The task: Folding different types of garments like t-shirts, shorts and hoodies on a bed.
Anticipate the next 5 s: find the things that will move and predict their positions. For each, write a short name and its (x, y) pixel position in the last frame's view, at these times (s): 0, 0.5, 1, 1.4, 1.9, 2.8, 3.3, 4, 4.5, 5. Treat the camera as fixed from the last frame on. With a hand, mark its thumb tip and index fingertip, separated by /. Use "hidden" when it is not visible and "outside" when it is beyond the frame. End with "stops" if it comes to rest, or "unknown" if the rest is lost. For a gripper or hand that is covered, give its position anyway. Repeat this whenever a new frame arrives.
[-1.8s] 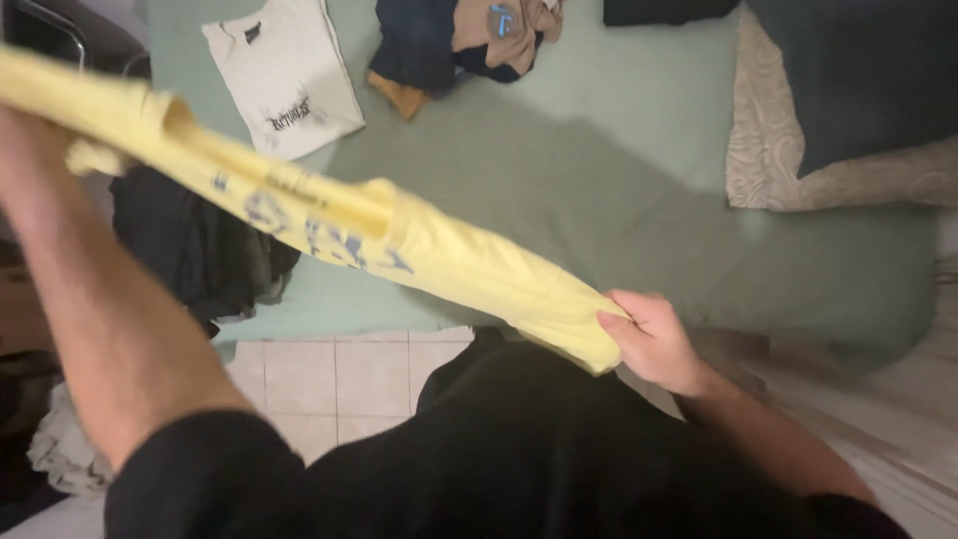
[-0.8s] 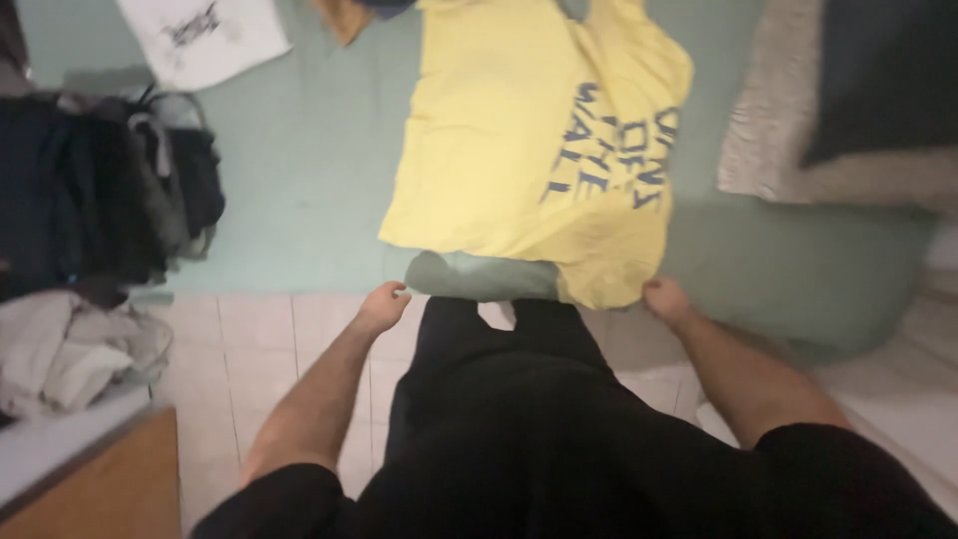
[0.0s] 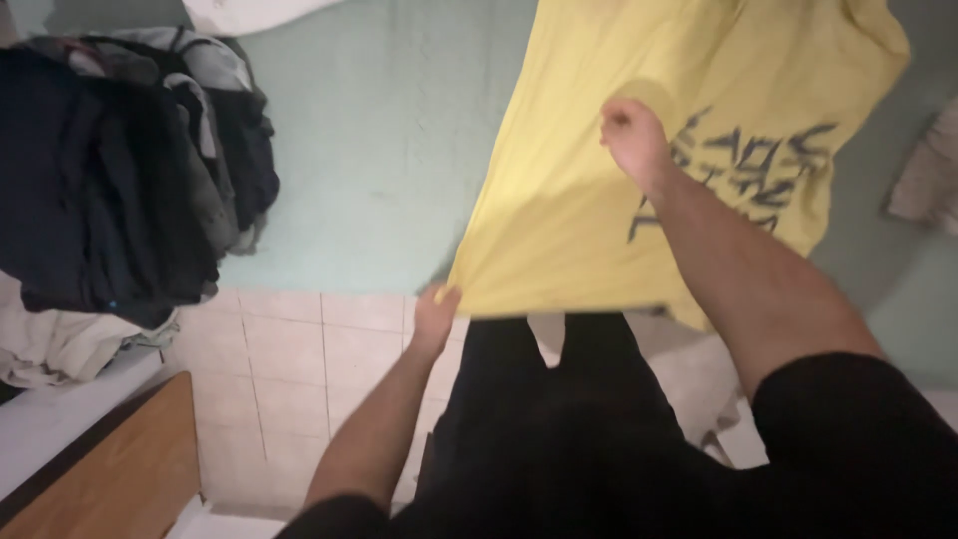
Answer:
yellow Vans t-shirt: (681, 157) (599, 170) (568, 167) (605, 161) (600, 171) (593, 177) (608, 139) (598, 134) (590, 125) (612, 125)
left hand: (459, 287)/(456, 284) (444, 301)/(439, 298) (407, 297)/(403, 296) (426, 292)/(413, 287) (429, 296)/(418, 292) (411, 301)/(410, 302) (385, 192)/(388, 194) (567, 158)/(573, 156) (691, 147)/(677, 144) (674, 186)/(664, 180)
right hand: (605, 120)/(604, 113) (543, 24)/(551, 24) unknown

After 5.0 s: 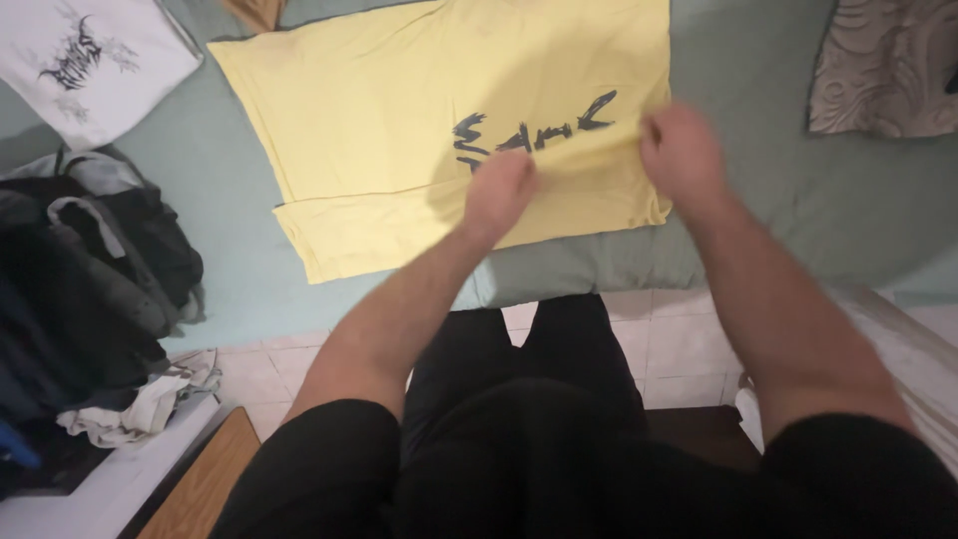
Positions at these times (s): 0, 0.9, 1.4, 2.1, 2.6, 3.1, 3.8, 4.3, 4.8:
yellow Vans t-shirt: (449, 135) (449, 117) (424, 107) (462, 159) (468, 165) (475, 169) (473, 172) (479, 162) (507, 152)
left hand: (534, 177)/(525, 173) (283, 195)/(279, 190) (210, 66)/(209, 59) (385, 225)/(370, 214) (550, 198)/(545, 193) (588, 188)/(561, 159) (533, 133)/(523, 121) (288, 224)/(283, 228) (458, 236)/(440, 195)
right hand: (644, 135)/(648, 129) (575, 145)/(576, 138) outside (620, 186)/(624, 170) (634, 181)/(635, 175) (610, 187)/(621, 167) (647, 110)/(655, 89) (569, 223)/(572, 208) (451, 213)/(447, 182)

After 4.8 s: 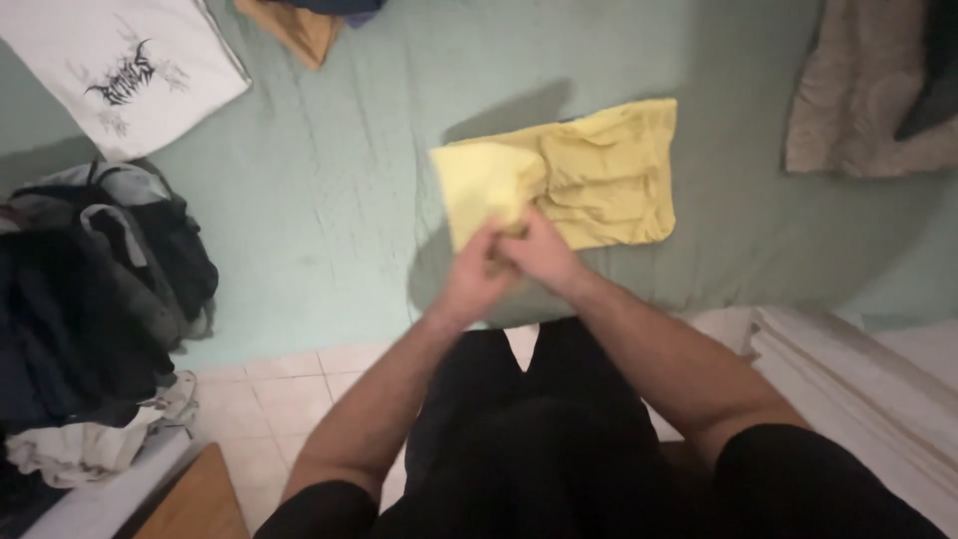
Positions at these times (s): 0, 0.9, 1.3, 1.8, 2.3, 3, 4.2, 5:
yellow Vans t-shirt: (557, 180) (649, 215) (633, 379) (439, 288) (340, 307) outside (48, 92) (48, 92)
navy blue t-shirt: (332, 7) (332, 7) (332, 7) (332, 7) (332, 7) (332, 7) outside (381, 199)
left hand: (506, 256)/(489, 217) (661, 266)/(642, 223) (708, 441)/(716, 411) (458, 380)/(484, 320) (308, 342)/(318, 304) outside (287, 279)/(305, 268) (398, 264)/(395, 209)
right hand: (501, 234)/(497, 206) (692, 204)/(644, 194) (671, 332)/(549, 319) (477, 241)/(371, 275) (393, 283)/(385, 275) (76, 104)/(46, 63) (252, 27)/(259, 28) (490, 277)/(484, 270)

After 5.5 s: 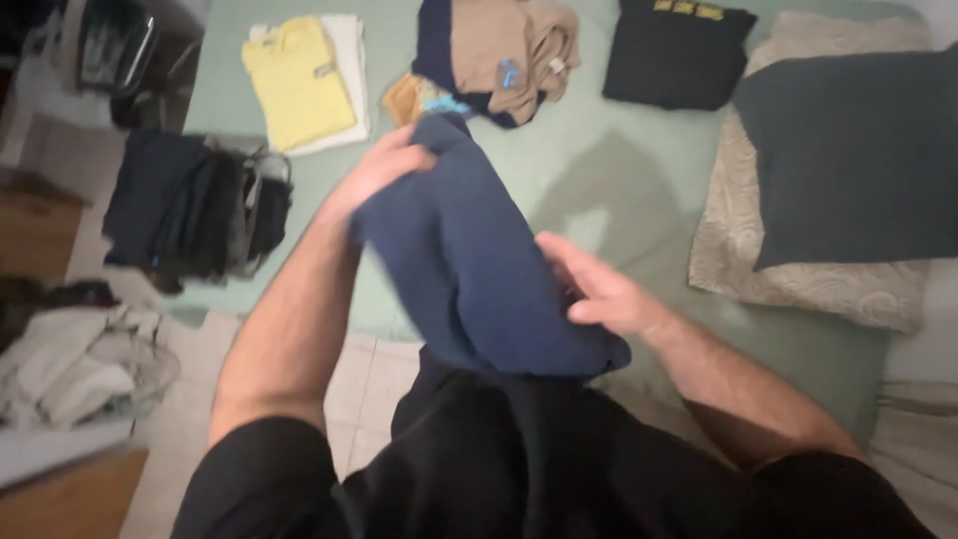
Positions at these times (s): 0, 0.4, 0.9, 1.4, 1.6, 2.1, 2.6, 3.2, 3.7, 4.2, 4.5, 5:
navy blue t-shirt: (479, 262) (564, 366) (535, 345) (479, 309) (470, 282) (499, 211) (545, 154) (518, 210) (385, 261) (531, 276) (523, 264) (515, 266)
left hand: (437, 182)/(456, 166) (532, 382)/(551, 352) (507, 344)/(510, 332) (406, 261)/(421, 252) (361, 203)/(371, 195) (298, 132)/(287, 94) outside (250, 115)/(253, 107) unknown
right hand: (574, 316)/(545, 244) (585, 360)/(573, 353) (537, 334)/(533, 325) (511, 292)/(506, 277) (550, 272)/(555, 251) (713, 226)/(699, 205) (823, 185)/(839, 166) (743, 278)/(734, 253) (578, 407)/(579, 410) (643, 399)/(654, 425) (646, 436)/(657, 432) (627, 409)/(635, 413)

